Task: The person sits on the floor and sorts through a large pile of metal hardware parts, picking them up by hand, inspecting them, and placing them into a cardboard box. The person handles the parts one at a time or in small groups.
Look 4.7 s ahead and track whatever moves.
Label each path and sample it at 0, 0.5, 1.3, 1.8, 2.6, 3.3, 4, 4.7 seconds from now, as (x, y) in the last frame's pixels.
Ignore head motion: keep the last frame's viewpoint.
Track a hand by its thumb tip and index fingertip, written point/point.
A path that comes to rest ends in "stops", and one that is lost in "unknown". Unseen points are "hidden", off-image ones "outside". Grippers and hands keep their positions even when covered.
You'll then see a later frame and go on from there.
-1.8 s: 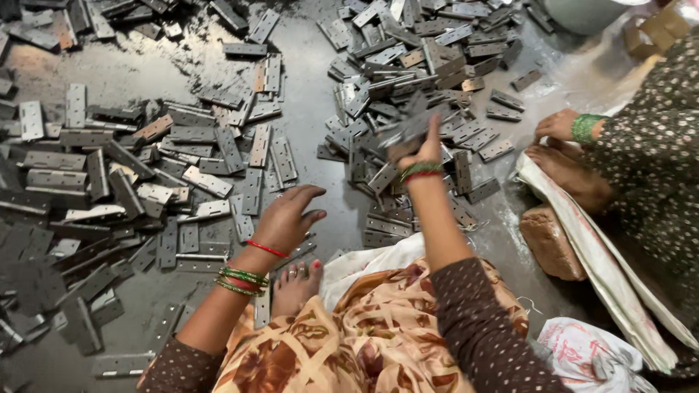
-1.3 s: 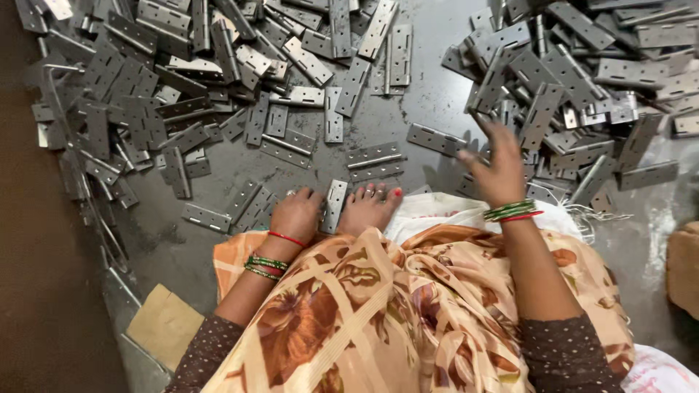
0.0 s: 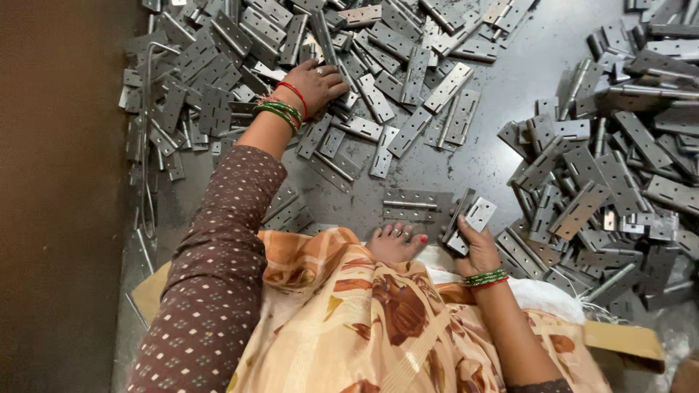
stack of steel hinges: (470, 218) (462, 223) (458, 220) (452, 202) (445, 210) (446, 210) (456, 212) (454, 219)
left hand: (324, 95)/(348, 81) (334, 144)/(354, 127) (330, 155)/(331, 145) (432, 235)/(444, 218) (418, 227)/(413, 207) (417, 226)/(405, 214) (436, 244)/(427, 210) (425, 240)/(419, 214)
right hand: (462, 217)/(462, 212) (451, 218)/(451, 212) (447, 217)/(448, 206) (448, 216)/(444, 201) (441, 210)/(448, 198) (446, 232)/(446, 200) (450, 225)/(452, 213) (451, 219)/(456, 207)

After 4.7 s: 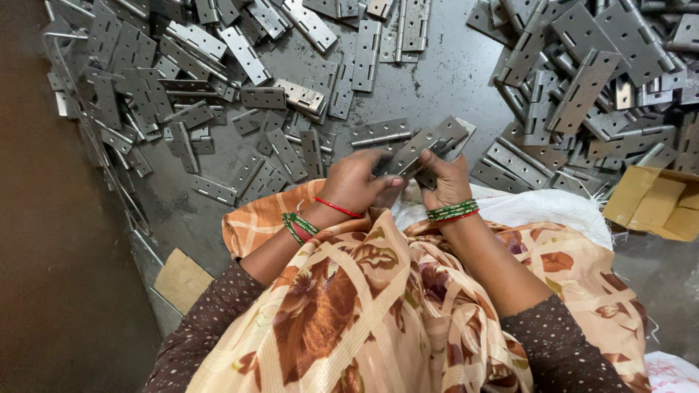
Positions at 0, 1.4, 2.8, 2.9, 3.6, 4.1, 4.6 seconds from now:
stack of steel hinges: (429, 150) (447, 148) (417, 109) (396, 79) (369, 70) (371, 73) (359, 68)
folded steel hinge: (299, 95) (299, 95) (323, 65) (335, 63) hidden hidden hidden
left hand: (401, 182)/(389, 154) (254, 101)/(261, 82) (329, 85)/(305, 68) (343, 82)/(320, 63) (357, 91)/(333, 71) (358, 93)/(330, 70) (343, 96)/(320, 64)
right hand: (425, 151)/(432, 134) (455, 136)/(455, 131) (404, 118)/(417, 94) (389, 91)/(405, 67) (371, 79)/(388, 65) (368, 90)/(377, 70) (357, 91)/(370, 52)

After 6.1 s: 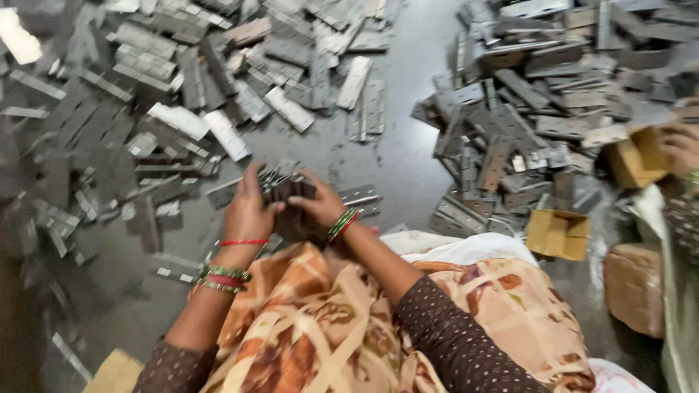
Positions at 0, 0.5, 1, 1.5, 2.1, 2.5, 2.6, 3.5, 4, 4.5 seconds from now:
stack of steel hinges: (282, 186) (438, 151) hidden hidden hidden hidden hidden hidden hidden hidden
pair of steel hinges: (358, 202) (358, 202) (358, 202) (358, 202) (348, 211) (379, 178) (394, 157) (381, 184) (380, 192) (489, 120)
open steel hinge: hidden hidden hidden (269, 186) (269, 186) (269, 186) (274, 179) (312, 187) (326, 197) (317, 191)
left hand: (285, 203)/(261, 159) (380, 197)/(392, 153) (344, 205)/(350, 178) (305, 257)/(302, 256) (289, 242)/(292, 228) (271, 221)/(273, 210) (271, 195)/(270, 188) (311, 192)/(298, 177) (339, 197)/(324, 174) (303, 197)/(296, 186)
right hand: (291, 199)/(292, 171) (468, 147)/(440, 129) (595, 81)/(571, 90) (373, 205)/(366, 180) (366, 199)/(362, 195) (385, 184)/(383, 183) (396, 176)/(400, 176) (408, 190)/(406, 184) (382, 206)/(385, 182) (503, 135)/(484, 120)

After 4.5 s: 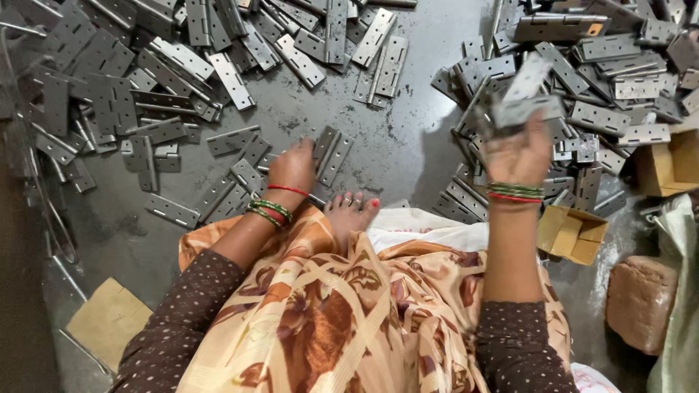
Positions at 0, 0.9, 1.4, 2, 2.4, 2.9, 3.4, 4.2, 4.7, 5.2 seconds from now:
open steel hinge: (330, 156) (409, 192) (407, 188) (408, 179) (416, 173) (404, 178) hidden hidden hidden hidden
bundle of folded steel hinges: hidden (301, 153) (301, 153) (301, 153) (301, 153) (301, 153) (301, 153) (301, 153) (352, 191) (290, 195)
left hand: (315, 161)/(308, 148) (398, 231)/(384, 172) (398, 231)/(386, 174) (393, 215)/(388, 166) (388, 199)/(391, 154) (382, 177)/(381, 169) (349, 160)/(351, 141) (309, 207)/(315, 186) (340, 209)/(339, 176) (252, 176)/(242, 148)
right hand: (542, 115)/(524, 96) (409, 217)/(405, 163) (404, 215)/(404, 164) (395, 202)/(402, 161) (397, 195)/(407, 154) (402, 161)/(402, 159) (528, 124)/(522, 103) (356, 200)/(359, 165) (368, 189)/(361, 176) (321, 199)/(320, 177)

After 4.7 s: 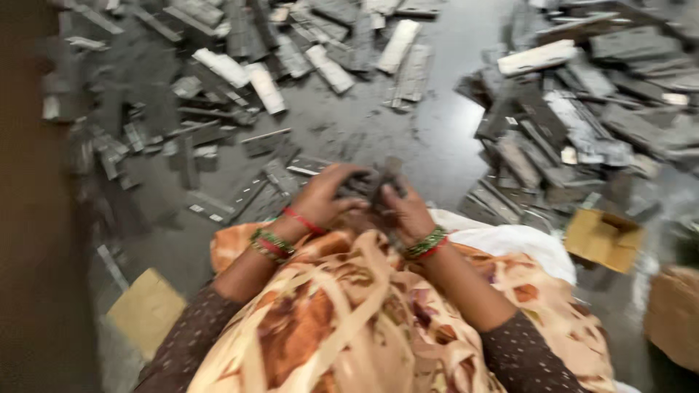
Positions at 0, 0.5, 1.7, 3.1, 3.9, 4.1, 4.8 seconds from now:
bundle of folded steel hinges: (377, 186) (313, 190) (257, 185) (262, 182) (261, 199) (261, 199) (295, 170)
small stack of steel hinges: hidden hidden (248, 187) (244, 208) (209, 227) (206, 232) (212, 192)
left hand: (358, 208)/(358, 175) (270, 175)/(262, 146) (240, 200)/(241, 182) (245, 228)/(224, 212) (196, 238)/(189, 222) (182, 231)/(193, 215) (227, 204)/(215, 185)
right hand: (386, 189)/(379, 177) (338, 198)/(338, 177) (302, 179)/(298, 169) (306, 172)/(305, 167) (305, 194)/(298, 179) (305, 194)/(298, 177) (308, 174)/(313, 155)

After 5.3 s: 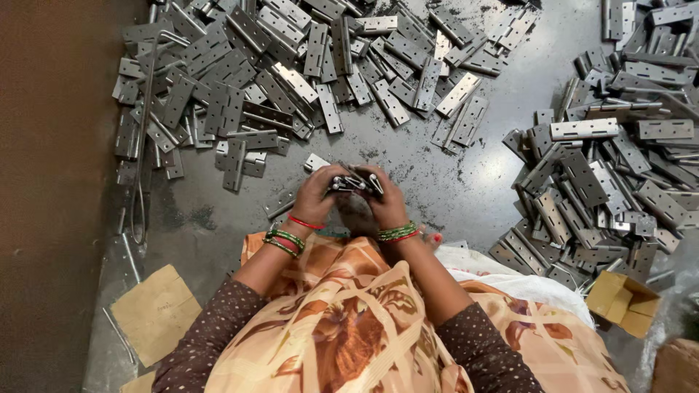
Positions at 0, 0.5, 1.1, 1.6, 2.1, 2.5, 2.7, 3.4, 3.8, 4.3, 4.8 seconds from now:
bundle of folded steel hinges: (358, 183) (423, 176) (630, 152) hidden hidden hidden hidden hidden hidden hidden hidden
shiny folded steel hinge: (317, 164) (317, 164) (317, 164) (329, 198) (343, 167) (542, 210) hidden hidden hidden hidden hidden
open dark steel hinge: (282, 203) (282, 203) (282, 203) (282, 203) (282, 203) (282, 203) (282, 203) (283, 223) (283, 219) (280, 209) (320, 184)
left hand: (340, 193)/(343, 172) (422, 193)/(427, 160) (346, 198)/(351, 185) (322, 188)/(331, 186) (346, 181)/(336, 161) (376, 214)/(374, 193) (292, 224)/(284, 206) (306, 253)/(296, 224) (305, 240)/(297, 211) (291, 218)/(294, 207) (309, 171)/(302, 160)
right hand: (362, 192)/(361, 169) (432, 172)/(417, 165) (672, 155)/(636, 155) (483, 230)/(479, 221) (453, 235)/(455, 217) (546, 213)/(535, 203) (617, 222)/(600, 210) (487, 227)/(478, 217) (483, 230)/(474, 219) (481, 231)/(469, 218) (462, 228)/(453, 215)

